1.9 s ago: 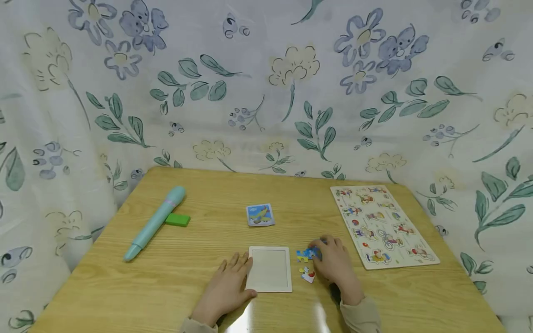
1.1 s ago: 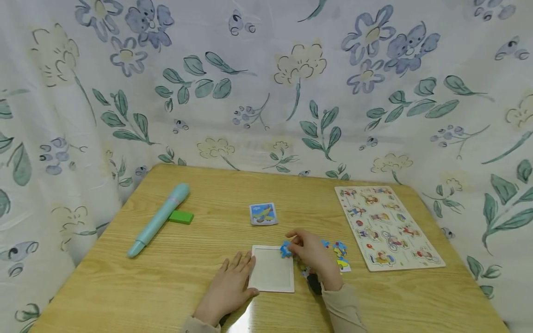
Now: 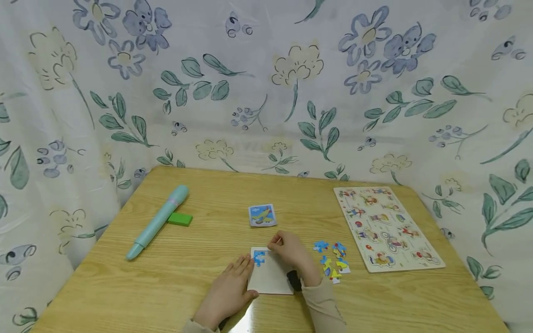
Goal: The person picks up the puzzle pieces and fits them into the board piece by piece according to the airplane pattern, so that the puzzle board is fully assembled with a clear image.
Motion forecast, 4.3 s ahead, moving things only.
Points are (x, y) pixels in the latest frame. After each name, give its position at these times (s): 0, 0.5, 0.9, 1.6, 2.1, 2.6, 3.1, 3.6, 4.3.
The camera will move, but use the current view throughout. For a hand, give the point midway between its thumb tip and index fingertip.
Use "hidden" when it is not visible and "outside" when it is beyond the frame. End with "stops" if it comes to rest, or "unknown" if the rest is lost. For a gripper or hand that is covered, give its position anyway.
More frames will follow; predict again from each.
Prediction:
blue sky puzzle piece: (321, 246) (322, 246) (323, 247) (275, 254) (270, 256) stops
blue and yellow edge puzzle piece: (339, 248) (339, 248) (339, 248) (339, 248) (339, 248) (339, 248) (339, 248) (336, 249) (323, 247)
right hand: (265, 247) (317, 245) (320, 248) (274, 251) (269, 252) (270, 251) (286, 244) (330, 252) (319, 244)

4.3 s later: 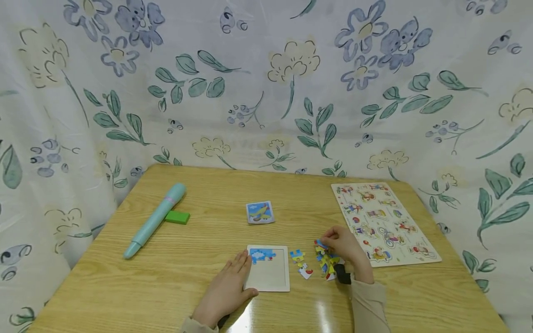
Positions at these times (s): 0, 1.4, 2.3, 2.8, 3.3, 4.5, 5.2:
blue and yellow edge puzzle piece: (320, 244) (280, 267) stops
blue puzzle piece with red tail: (333, 253) (333, 253) (328, 247) (326, 245) (326, 246) (281, 255) (281, 254)
right hand: (317, 240) (273, 265) (303, 244) (319, 243) (318, 244) (276, 250) (273, 250)

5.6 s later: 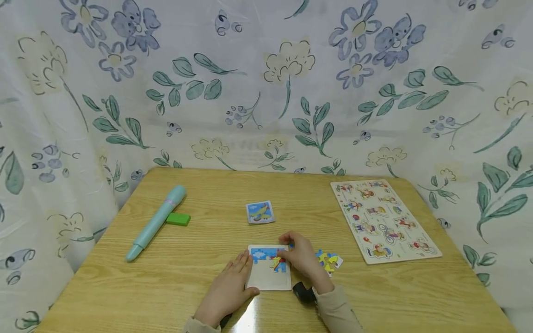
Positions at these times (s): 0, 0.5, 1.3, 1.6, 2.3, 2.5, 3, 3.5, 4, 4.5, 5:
blue puzzle piece with yellow tabs: hidden (296, 249) (296, 244) (273, 255) (262, 264) (259, 265) stops
yellow fuselage puzzle piece: (321, 256) (321, 256) (321, 256) (321, 256) (321, 256) (321, 256) (321, 256) (322, 255) (322, 254) (323, 254) (308, 246)
right hand: (273, 246) (295, 240) (291, 239) (270, 245) (257, 254) (255, 256) (254, 255) (287, 238) (316, 251) (314, 257) (300, 244)

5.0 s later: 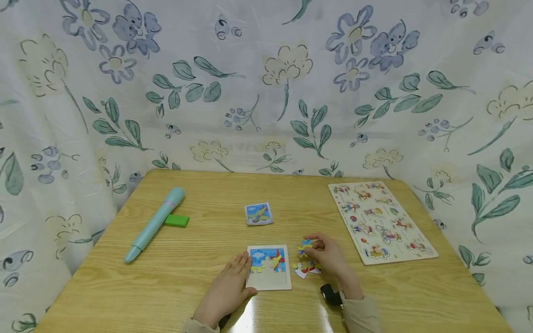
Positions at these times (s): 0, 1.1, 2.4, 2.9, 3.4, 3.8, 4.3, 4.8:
yellow fuselage puzzle piece: (306, 247) (269, 261) stops
right hand: (299, 245) (261, 257) (264, 255) (265, 258) (291, 250) (293, 269) (299, 271) (298, 258)

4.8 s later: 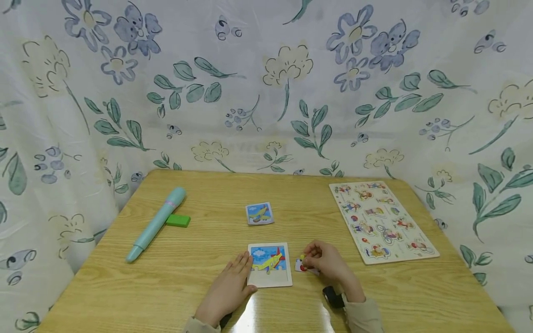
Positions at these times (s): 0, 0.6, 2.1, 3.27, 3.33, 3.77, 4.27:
white puzzle piece with red nose: (301, 265) (270, 270) (257, 277) stops
right hand: (299, 258) (266, 260) (250, 270) (309, 258) (311, 260) stops

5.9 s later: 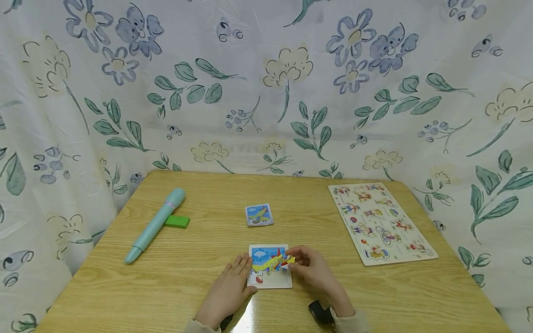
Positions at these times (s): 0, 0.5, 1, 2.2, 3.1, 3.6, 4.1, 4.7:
yellow, red and white puzzle piece: (287, 261) (274, 268) (270, 274) stops
wing tip corner puzzle piece: (322, 264) (322, 264) (322, 264) hidden (321, 266) (320, 262) (296, 266) hidden
right hand: (282, 260) (267, 266) (263, 273) (292, 260) (316, 264) (314, 260) (291, 261) unknown

